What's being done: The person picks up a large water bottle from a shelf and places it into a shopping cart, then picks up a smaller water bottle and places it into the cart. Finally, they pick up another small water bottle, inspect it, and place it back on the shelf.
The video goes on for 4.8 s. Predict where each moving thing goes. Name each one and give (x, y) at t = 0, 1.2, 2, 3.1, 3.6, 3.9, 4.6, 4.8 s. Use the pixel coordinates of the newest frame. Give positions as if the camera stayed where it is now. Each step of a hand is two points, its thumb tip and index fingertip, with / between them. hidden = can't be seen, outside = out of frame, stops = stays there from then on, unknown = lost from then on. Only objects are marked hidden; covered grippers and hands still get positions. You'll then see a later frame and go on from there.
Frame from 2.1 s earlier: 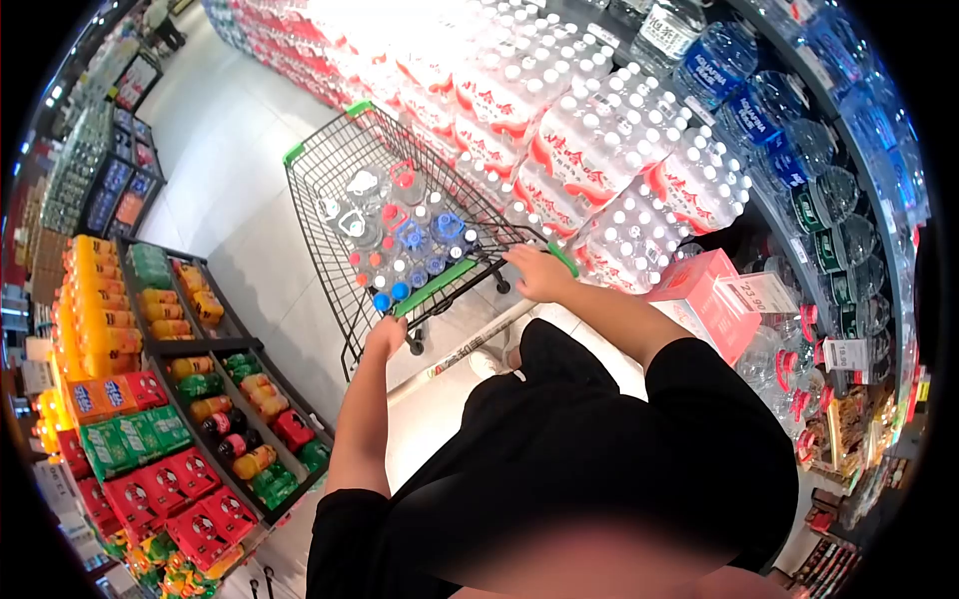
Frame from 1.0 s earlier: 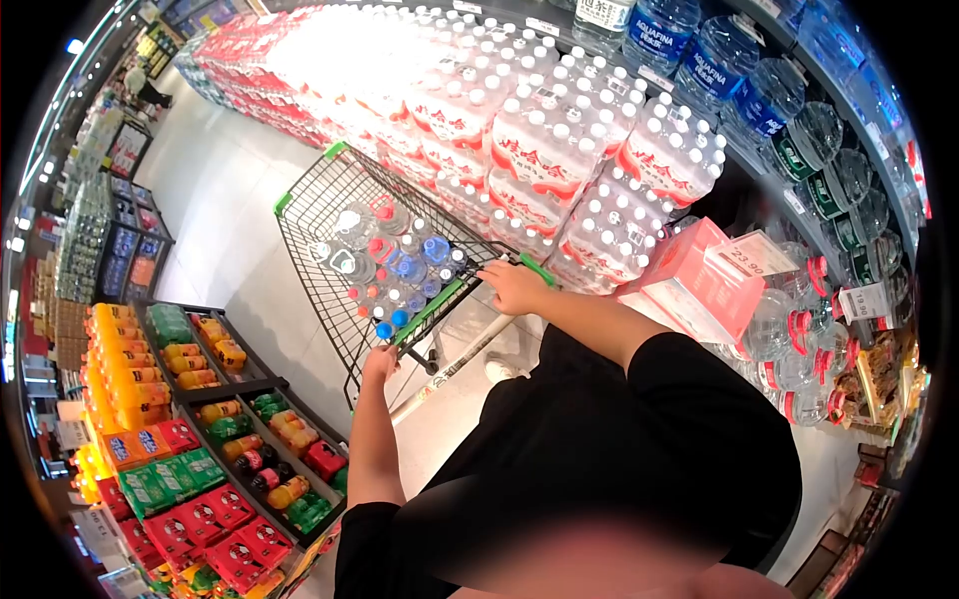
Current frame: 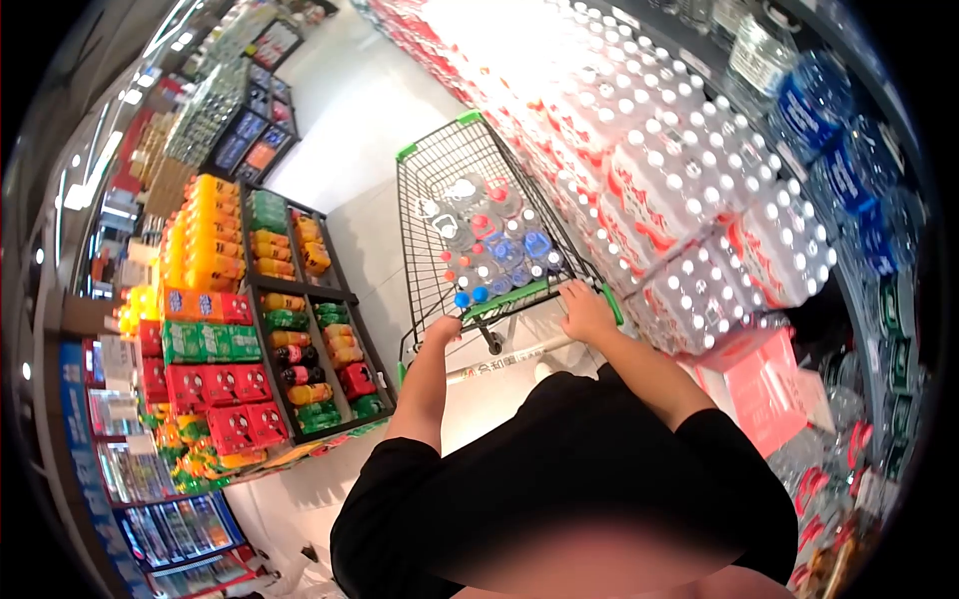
wire shopping cart with green trim: (477, 232) (481, 216) (471, 196) (460, 177) (460, 169) (463, 170) (451, 169) (478, 149)
large clear water jug with white handle and white label: (465, 196) (465, 196) (462, 178) (447, 179) (445, 177) (446, 175) (450, 99) (499, 66)
left hand: (455, 326)/(459, 331) (469, 289)/(463, 286) (463, 182)/(460, 185) (448, 185)/(443, 181) (457, 187)/(451, 179) (446, 180)/(440, 176) (448, 32)/(418, 34) outside
right hand: (567, 315)/(563, 287) (590, 266)/(581, 241) (571, 238)/(562, 222) (546, 234)/(549, 227) (545, 222)/(549, 218) (546, 221)/(552, 217) (535, 173)/(532, 144) (526, 108)/(555, 43)

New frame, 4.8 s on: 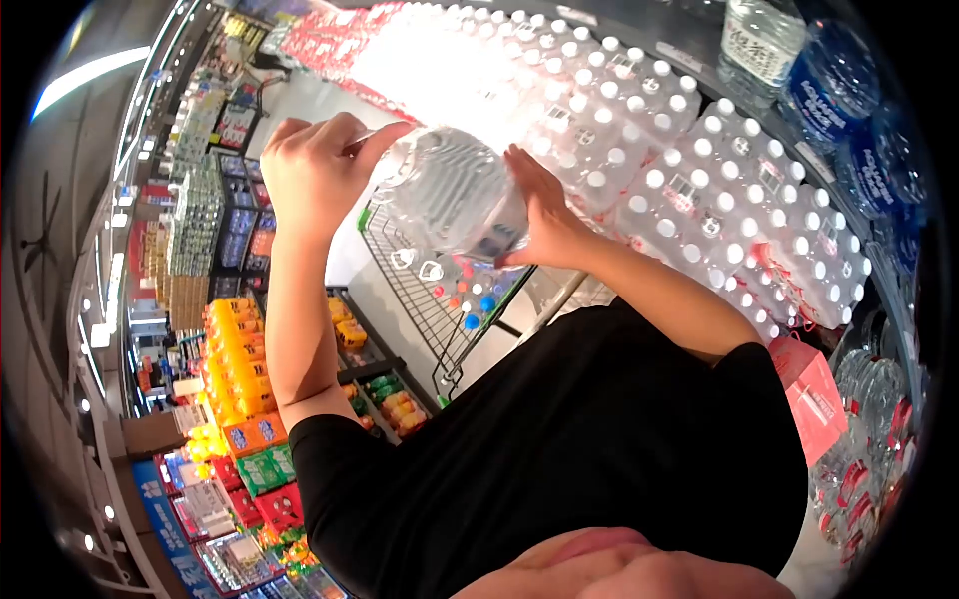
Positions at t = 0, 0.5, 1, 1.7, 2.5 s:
large clear water jug with white handle and white label: (450, 195) (621, 99) (632, 93) (601, 84) (559, 84)
left hand: (402, 130)/(351, 152) (640, 38)/(600, 35) (597, 51)/(581, 19) (571, 61)/(552, 28) (585, 134)/(489, 73)
right hand: (499, 259)/(507, 157) (609, 172)/(664, 84) (627, 163)/(669, 92) (579, 208)/(620, 146) (569, 145)/(612, 87)

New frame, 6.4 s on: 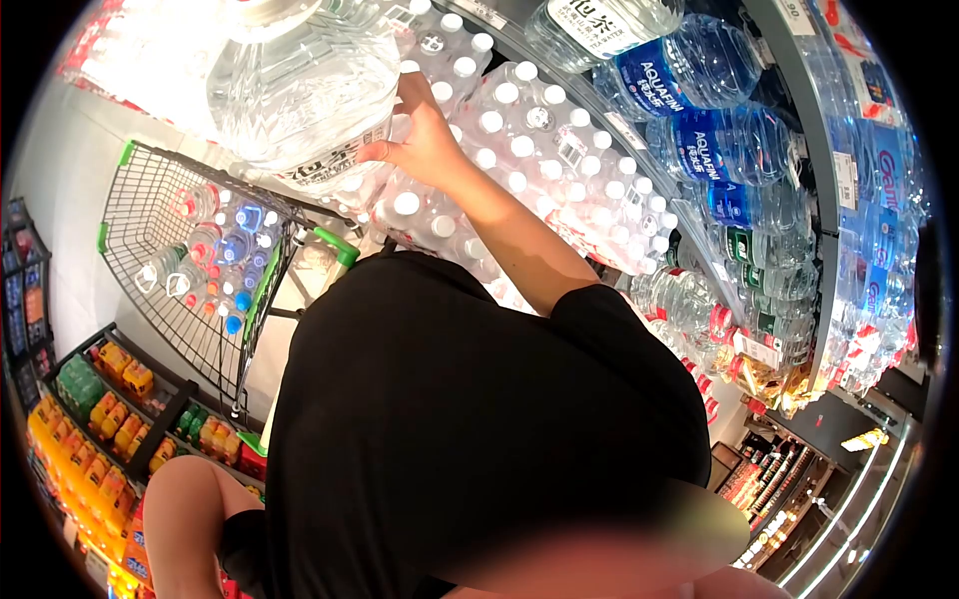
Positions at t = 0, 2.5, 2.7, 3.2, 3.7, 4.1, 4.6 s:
large clear water jug with white handle and white label: (304, 93) (310, 90) (328, 77) (331, 89) (334, 94) stops

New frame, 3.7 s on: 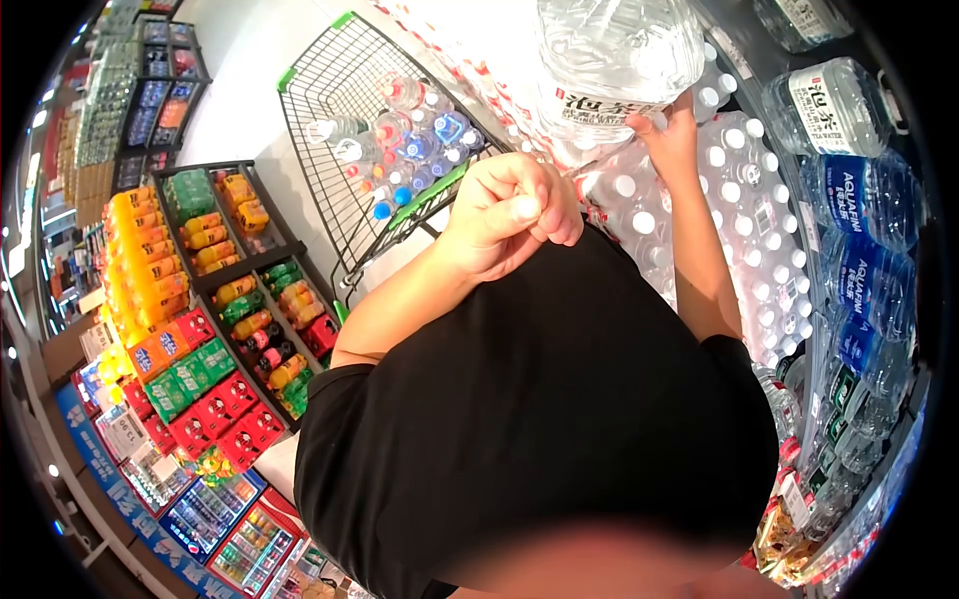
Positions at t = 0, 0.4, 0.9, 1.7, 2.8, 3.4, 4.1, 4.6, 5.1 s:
large clear water jug with white handle and white label: (619, 60) (620, 60) (618, 62) (605, 46) (599, 44) (597, 45) (604, 46) (712, 20) outside
left hand: (532, 207)/(531, 207) (544, 209)/(544, 209) (572, 168)/(574, 191) (568, 173)/(558, 166) (493, 3)/(506, 5) (510, 6)/(525, 13) (596, 140)/(579, 70) (676, 84)/(685, 41) (749, 25)/outside
right hand: (624, 115)/(649, 72) (624, 116)/(650, 71) (625, 116)/(651, 71) (621, 116)/(657, 63) (621, 118)/(662, 61) (619, 117)/(662, 60) (614, 130)/(667, 49) (681, 80)/(764, 45) (756, 22)/(818, 42)

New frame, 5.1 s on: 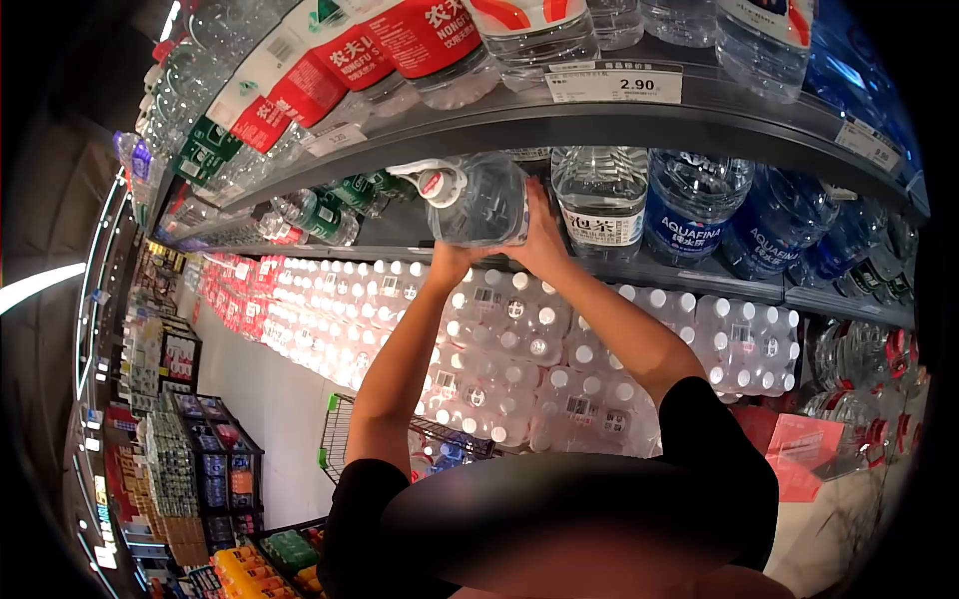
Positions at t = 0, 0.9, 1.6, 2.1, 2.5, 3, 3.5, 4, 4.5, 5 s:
wire shopping cart with green trim: (405, 446) (405, 446) (405, 446) (408, 463) (406, 455) (408, 456) (406, 462) (411, 461) (407, 461) (384, 456)
large clear water jug with white handle and white label: (477, 199) (514, 189) stops
left hand: (497, 251)/(478, 212) (480, 274)/(468, 267) (440, 543)/(443, 540) (425, 548)/(427, 546) (427, 548)/(428, 555) (423, 550)/(430, 547) (420, 561)/(425, 562) (424, 553)/(431, 551) (417, 553)/(424, 555) (392, 537)/(398, 535)
right hand: (495, 245)/(530, 181) (579, 380)/(584, 344) (479, 535)/(460, 523) (478, 520)/(474, 505) (467, 529)/(472, 516) (466, 529)/(479, 522) (475, 538)/(485, 530) (491, 531)/(491, 522) (481, 523)/(487, 515) (437, 507)/(442, 503)

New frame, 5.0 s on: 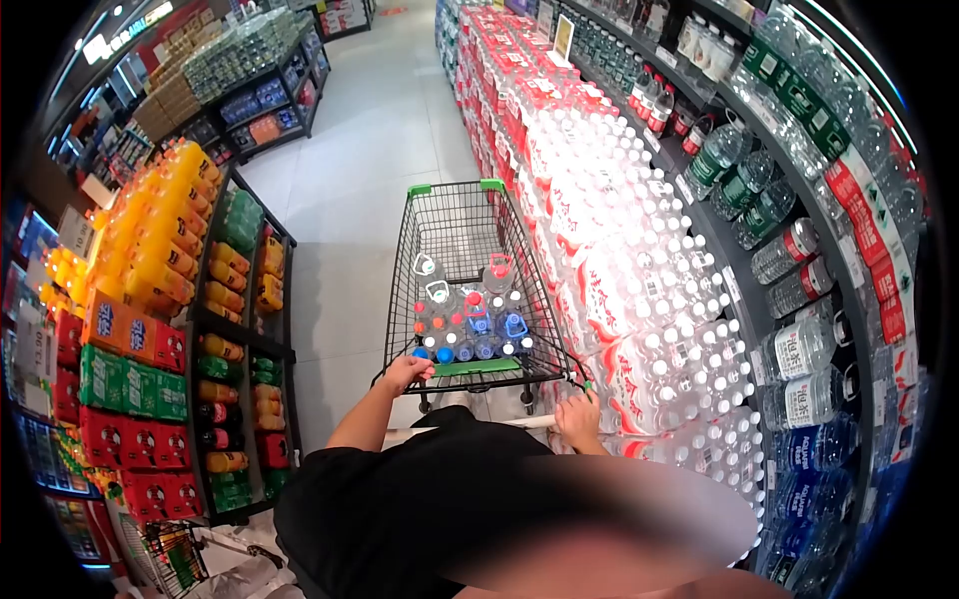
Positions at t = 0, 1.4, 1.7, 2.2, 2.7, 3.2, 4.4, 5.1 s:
wire shopping cart with green trim: (465, 289) (438, 221) (450, 219) (475, 225) (478, 227) (478, 227) (458, 220) (458, 221)
clear water jug with red cap and red handle: (475, 304) (475, 304) (475, 304) (475, 304) (467, 261) stops
left hand: (428, 362)/(431, 366) (439, 284)/(436, 288) (453, 283)/(450, 258) (471, 275)/(464, 273) (467, 278)/(464, 269) (466, 281)/(466, 274) (467, 277)/(468, 275) (465, 287)/(460, 275)
right hand: (559, 407)/(563, 408) (527, 343)/(531, 346) (525, 347)/(530, 351) (527, 357)/(533, 362) stops

